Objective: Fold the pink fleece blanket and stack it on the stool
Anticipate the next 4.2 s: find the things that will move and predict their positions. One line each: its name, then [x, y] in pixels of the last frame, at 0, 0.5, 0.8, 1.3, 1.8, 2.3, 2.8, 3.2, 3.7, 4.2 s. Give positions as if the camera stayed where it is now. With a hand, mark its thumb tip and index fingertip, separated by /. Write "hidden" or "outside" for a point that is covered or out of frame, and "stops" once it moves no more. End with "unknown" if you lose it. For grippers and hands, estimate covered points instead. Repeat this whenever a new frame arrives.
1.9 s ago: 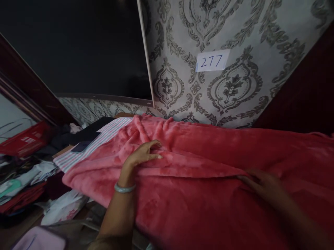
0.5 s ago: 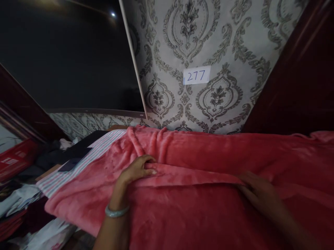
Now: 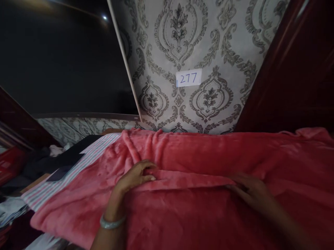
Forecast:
pink fleece blanket: [196, 189] [193, 190] [195, 187] [197, 206] [199, 234] [200, 229] [216, 237] [211, 236] [215, 245] [215, 240]
left hand: [157, 178]/[158, 171] [148, 160]/[145, 169] [156, 166]/[146, 170] [141, 166]/[142, 171] [116, 182]/[118, 184] [121, 189]/[124, 185] [136, 218]/[138, 200] [133, 228]/[136, 208] [126, 218]/[126, 221] [131, 220]/[137, 211]
right hand: [227, 182]/[224, 183] [225, 184]/[224, 186] [231, 178]/[232, 185] [246, 187]/[238, 189] outside [251, 249]/outside [258, 246]/[257, 248] outside/[236, 235] outside/[240, 241] outside

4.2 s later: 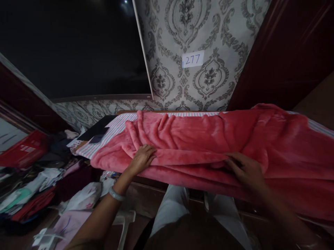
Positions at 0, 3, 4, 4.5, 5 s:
pink fleece blanket: [206, 154] [199, 153] stops
right hand: [225, 158]/[221, 157] [256, 150]/[249, 143] [271, 145]/[262, 144] [275, 159]/[268, 156] [268, 167]/[263, 156]

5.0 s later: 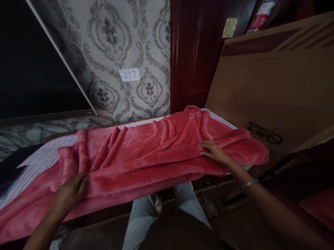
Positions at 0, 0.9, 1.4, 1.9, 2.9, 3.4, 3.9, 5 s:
pink fleece blanket: [154, 160] [149, 163] [153, 149] [156, 139] [161, 147] [159, 148] stops
left hand: [87, 178]/[89, 178] [71, 151]/[72, 153] unknown
right hand: [199, 153]/[195, 146] [211, 115]/[209, 115] unknown

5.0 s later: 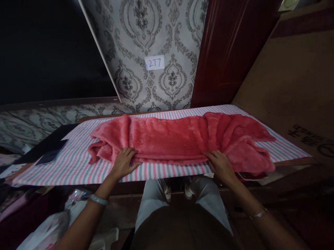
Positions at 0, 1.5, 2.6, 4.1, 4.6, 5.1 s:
pink fleece blanket: [177, 140] [194, 140] [203, 141] [188, 146] [189, 144] [191, 141]
left hand: [139, 161]/[138, 153] [139, 166]/[137, 158] [137, 114]/[137, 106] [92, 166]/[92, 169] [88, 145]/[87, 150] [106, 135]/[107, 136]
right hand: [210, 158]/[202, 152] [193, 151]/[186, 142] [192, 157]/[185, 150] [194, 159]/[187, 151] [194, 159]/[187, 152] [191, 157]/[186, 148]

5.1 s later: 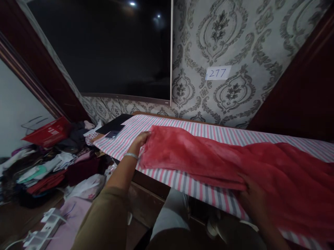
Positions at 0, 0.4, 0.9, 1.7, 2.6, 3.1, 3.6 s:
pink fleece blanket: [248, 169] [244, 168] [248, 171] [245, 170] [243, 170] [249, 175] [287, 176]
left hand: [154, 128]/[153, 130] [152, 148]/[150, 149] [159, 134]/[156, 134] [156, 150]/[156, 155] unknown
right hand: [240, 187]/[233, 173] [241, 188]/[233, 174] [240, 188]/[232, 173] [240, 188]/[231, 173] [239, 190]/[230, 174] [236, 200]/[226, 179] [333, 207]/[307, 174]

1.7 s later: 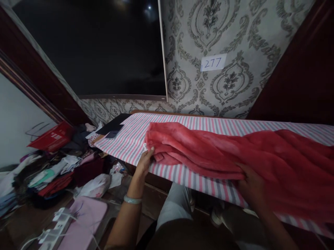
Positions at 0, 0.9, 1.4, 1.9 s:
pink fleece blanket: [243, 160] [242, 159] [247, 164] [278, 163]
right hand: [239, 177]/[230, 164] [238, 180]/[228, 165] [236, 189]/[225, 170] [326, 189]/[301, 159]

